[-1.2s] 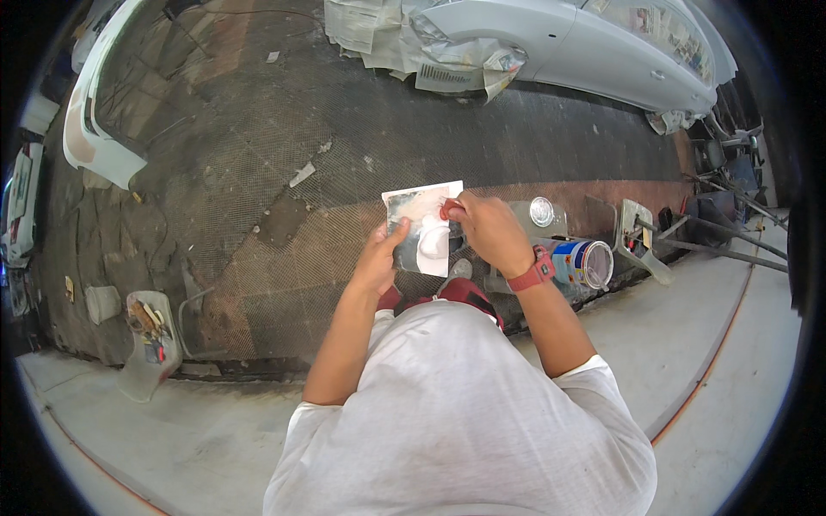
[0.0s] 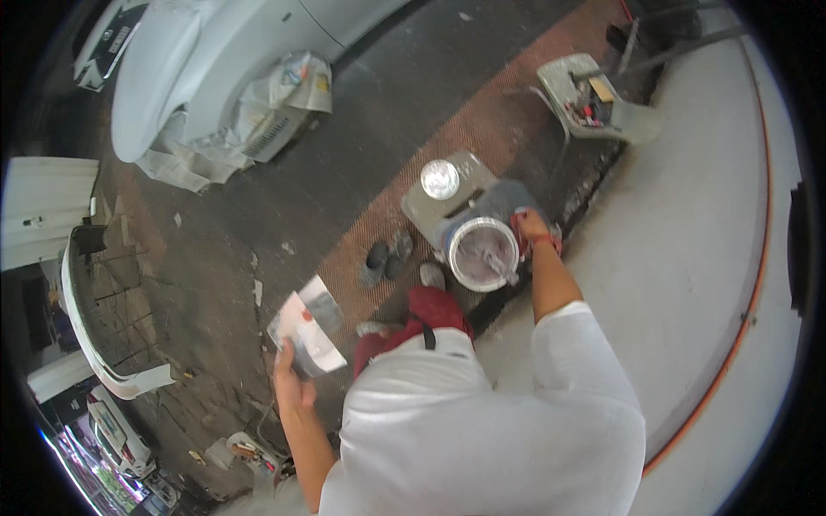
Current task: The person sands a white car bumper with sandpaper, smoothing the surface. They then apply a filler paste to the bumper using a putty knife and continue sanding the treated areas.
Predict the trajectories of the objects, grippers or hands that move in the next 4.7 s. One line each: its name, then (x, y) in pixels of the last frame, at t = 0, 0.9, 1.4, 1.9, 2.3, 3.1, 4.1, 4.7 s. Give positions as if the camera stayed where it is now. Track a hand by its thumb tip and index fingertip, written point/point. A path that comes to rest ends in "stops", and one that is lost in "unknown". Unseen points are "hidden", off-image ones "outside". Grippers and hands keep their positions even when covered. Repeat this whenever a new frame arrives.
metal putty spreader with white filler and red hardener: (305, 337) (270, 314) (208, 377) (190, 405) (170, 392) (122, 364) (101, 351) (93, 348)
gray metal putty spreader: (321, 307) (275, 234) (210, 379) (178, 405) (147, 363) (105, 346) (85, 339) (87, 337)
left hand: (282, 341)/(292, 328) (252, 329)/(256, 308) (206, 389)/(202, 379) (190, 415)/(189, 406) (165, 400)/(166, 390) (121, 373)/(124, 370) (100, 358)/(101, 353) (93, 354)/(94, 350)
right hand: (516, 217)/(518, 215) (292, 247)/(257, 211) (236, 381)/(219, 402) (186, 405)/(174, 407) (145, 366)/(145, 360) (107, 339)/(108, 355) (87, 336)/(86, 344) (90, 334)/(89, 341)

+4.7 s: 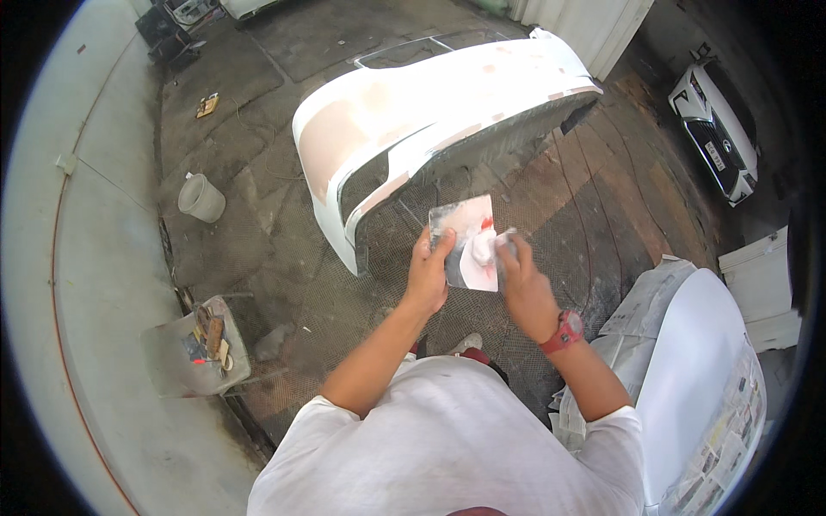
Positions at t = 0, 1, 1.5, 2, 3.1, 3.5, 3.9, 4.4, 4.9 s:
metal putty spreader with white filler and red hardener: (465, 243) (442, 254) (410, 242) (427, 241) (469, 244) (525, 227) (598, 255) (602, 184) (601, 127)
gray metal putty spreader: (505, 245) (513, 254) (457, 274) (476, 252) (525, 251) (561, 269) (617, 289) (633, 219) (633, 140)
left hand: (449, 232)/(453, 218) (429, 241)/(439, 231) (395, 237)/(396, 224) (413, 234)/(414, 222) (458, 232)/(461, 222) (515, 215)/(508, 204) (600, 242)/(599, 240) (598, 176)/(595, 173) (598, 118)/(595, 120)
right hand: (509, 281)/(492, 249) (518, 272)/(517, 241) (466, 307)/(432, 288) (485, 285)/(446, 261) (527, 274)/(520, 238) (565, 274)/(559, 252) (626, 282)/(622, 268) (631, 239)/(621, 217) (634, 157)/(631, 136)

